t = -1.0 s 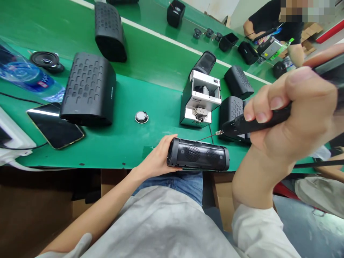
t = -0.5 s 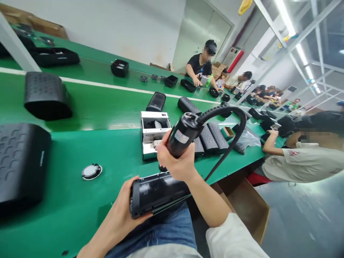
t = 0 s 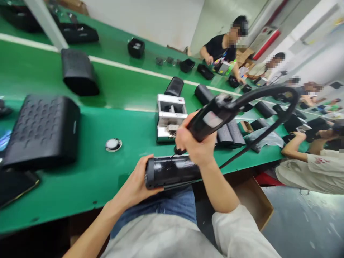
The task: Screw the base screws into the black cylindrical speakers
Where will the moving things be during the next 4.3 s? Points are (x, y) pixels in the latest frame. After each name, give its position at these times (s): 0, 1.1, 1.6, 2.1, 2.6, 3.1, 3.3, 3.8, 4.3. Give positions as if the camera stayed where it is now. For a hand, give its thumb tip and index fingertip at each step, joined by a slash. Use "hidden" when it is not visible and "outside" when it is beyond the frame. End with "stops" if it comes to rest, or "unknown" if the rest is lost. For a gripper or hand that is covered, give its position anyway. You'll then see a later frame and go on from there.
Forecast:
black electric screwdriver: (202, 127) (211, 97) (215, 97) (218, 98) (208, 94) (225, 112) (236, 124) (233, 129) (230, 125)
right hand: (173, 129)/(186, 128) (197, 87)/(205, 88) unknown

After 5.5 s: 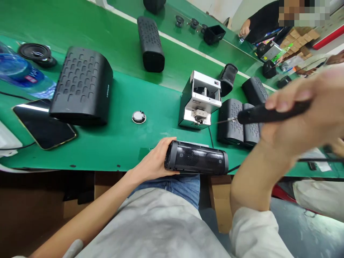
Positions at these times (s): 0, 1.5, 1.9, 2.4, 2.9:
black electric screwdriver: (298, 108) (332, 136) (302, 135) (313, 142) outside
left hand: (178, 172)/(178, 139) (178, 169)/(176, 139) (176, 169)/(176, 140) (175, 165)/(173, 140) (177, 170)/(177, 138)
right hand: (327, 61)/outside (331, 115)/outside (275, 124)/(296, 124) (276, 129)/(289, 134) outside

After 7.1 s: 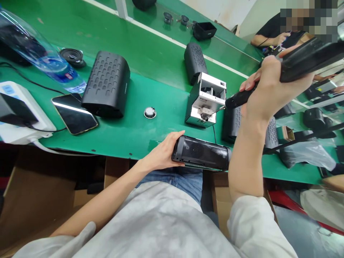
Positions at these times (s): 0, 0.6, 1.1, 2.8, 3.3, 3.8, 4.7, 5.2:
black electric screwdriver: (279, 74) (289, 76) (275, 74) (285, 190) hidden hidden hidden hidden
right hand: (266, 64)/(280, 60) (291, 62)/(303, 57) (270, 60)/(285, 55) (332, 181)/(317, 189) unknown

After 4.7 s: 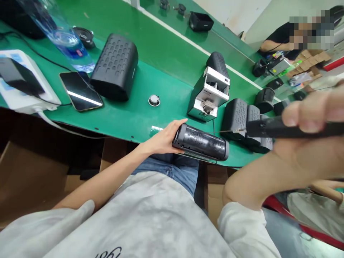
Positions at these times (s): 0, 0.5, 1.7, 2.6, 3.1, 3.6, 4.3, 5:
black electric screwdriver: hidden hidden (308, 77) (323, 163) (323, 179) (285, 167) (288, 109) (291, 59)

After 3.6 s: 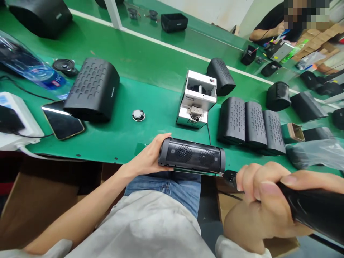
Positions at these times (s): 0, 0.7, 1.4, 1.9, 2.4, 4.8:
black electric screwdriver: (288, 201) (278, 113) (271, 44) (248, 48) (252, 55) hidden

